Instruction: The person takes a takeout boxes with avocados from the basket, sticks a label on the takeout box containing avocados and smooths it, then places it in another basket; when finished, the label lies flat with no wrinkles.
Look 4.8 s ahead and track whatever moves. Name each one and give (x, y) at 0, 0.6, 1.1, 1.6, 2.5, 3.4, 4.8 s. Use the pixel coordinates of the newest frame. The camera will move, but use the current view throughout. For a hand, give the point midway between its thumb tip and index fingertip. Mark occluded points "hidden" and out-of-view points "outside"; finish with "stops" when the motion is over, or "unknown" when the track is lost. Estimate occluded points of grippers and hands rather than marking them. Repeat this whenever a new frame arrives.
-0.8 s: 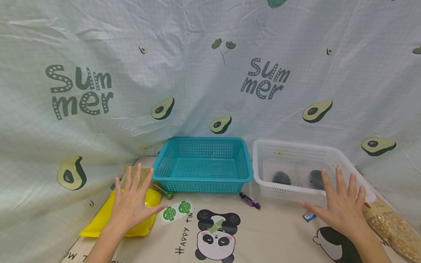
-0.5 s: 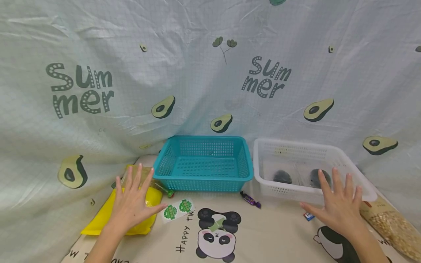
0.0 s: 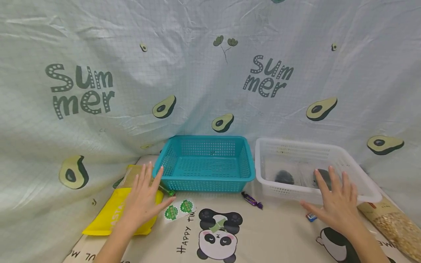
clear takeout box with avocado: (284, 173) (284, 173) (284, 173) (286, 173) (284, 160) (228, 216) (222, 216)
left hand: (166, 182) (214, 154) (262, 168) (277, 181) (277, 158) (213, 228) (179, 205)
right hand: (306, 185) (300, 169) (289, 167) (288, 167) (292, 150) (242, 212) (245, 204)

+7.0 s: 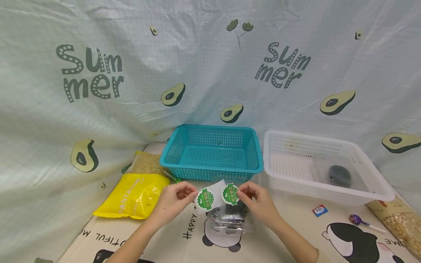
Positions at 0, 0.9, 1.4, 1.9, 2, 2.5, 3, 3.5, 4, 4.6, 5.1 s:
clear takeout box with avocado: (231, 209) (231, 209) (231, 209) (231, 209) (231, 209) (231, 209) (231, 209) (231, 209) (232, 208) (220, 176) (205, 144)
round green label: (231, 194) (240, 186) (233, 189) (232, 194) (232, 194) (232, 196) (231, 195) (231, 196) (232, 197) (219, 169) (205, 136)
round green label: (206, 199) (179, 202) stops
white label backing sheet: (212, 197) (185, 198) stops
left hand: (193, 193) (169, 196) (214, 186) (224, 190) (224, 190) (224, 191) (232, 208) (225, 210) (217, 216) (200, 187) (190, 145)
right hand: (236, 193) (245, 187) (238, 189) (236, 193) (237, 194) (237, 195) (231, 199) (235, 200) (244, 212) (234, 188) (213, 147)

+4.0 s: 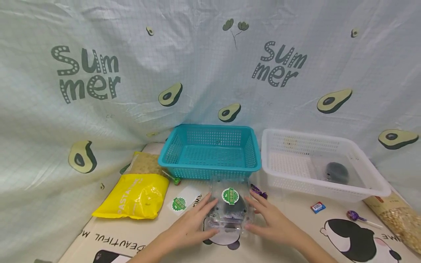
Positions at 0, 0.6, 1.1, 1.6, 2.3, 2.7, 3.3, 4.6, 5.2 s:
clear takeout box with avocado: (230, 206) (218, 175) (203, 144) (192, 153) stops
clear takeout box with avocado: (334, 170) (334, 170) (334, 170) (334, 170) (334, 170) (334, 170) (333, 170) (300, 151) (252, 179)
round green label: (230, 196) (217, 168) (202, 135) (191, 149) stops
left hand: (216, 214) (198, 186) (188, 145) (182, 151) (183, 157) (221, 149) (287, 164) (286, 149) (234, 187)
right hand: (243, 210) (232, 186) (211, 147) (197, 155) (211, 155) (269, 158) (341, 171) (310, 150) (272, 184)

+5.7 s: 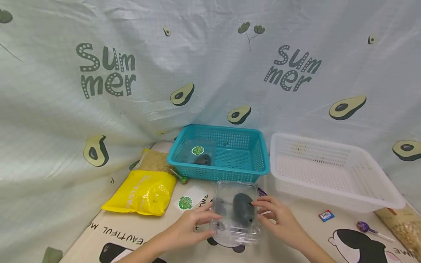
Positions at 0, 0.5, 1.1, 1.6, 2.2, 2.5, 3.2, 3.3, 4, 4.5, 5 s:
round green label: (185, 203) (185, 203) (185, 203) (185, 203) (185, 204) (186, 202) (187, 202) (186, 202) (186, 200) (216, 198) (224, 198)
white label backing sheet: (191, 199) (191, 199) (191, 199) (191, 199) (192, 198) (193, 198) (195, 196) (196, 197) (195, 196) (223, 191) (220, 192)
left hand: (216, 223) (207, 206) (188, 197) (186, 198) (184, 202) (184, 204) (192, 200) (192, 198) (190, 196) (221, 190) (221, 187)
right hand: (252, 210) (255, 202) (258, 202) (257, 203) (256, 205) (256, 205) (255, 207) (255, 207) (256, 204) (227, 198) (229, 199)

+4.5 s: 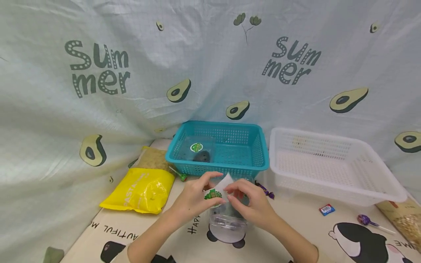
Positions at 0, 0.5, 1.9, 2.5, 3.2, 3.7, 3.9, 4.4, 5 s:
round green label: (213, 197) (221, 196) (239, 196) (246, 192) (249, 185) (239, 189) (238, 191) (238, 195) (237, 196)
white label backing sheet: (220, 190) (217, 190) (192, 191) (191, 194) (185, 196) stops
left hand: (219, 188) (219, 184) (172, 189) (185, 196) (215, 201) (224, 190) (227, 192) (227, 196) (231, 196)
right hand: (225, 196) (227, 196) (245, 198) (252, 193) (254, 186) (244, 188) (243, 190) (242, 194) (238, 194)

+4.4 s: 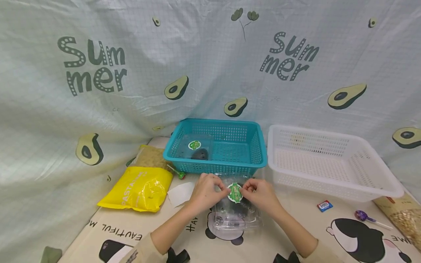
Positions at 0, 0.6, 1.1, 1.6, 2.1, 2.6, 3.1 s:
clear takeout box with avocado: (236, 202) (236, 202) (236, 202) (235, 202) (234, 207) (236, 161) hidden
round green label: (236, 192) (235, 193) (235, 195) (235, 194) (235, 196) (235, 153) hidden
left hand: (225, 193) (228, 194) (230, 204) (219, 209) (217, 219) (218, 175) unknown
right hand: (240, 192) (236, 191) (237, 201) (245, 204) (249, 218) (250, 177) unknown

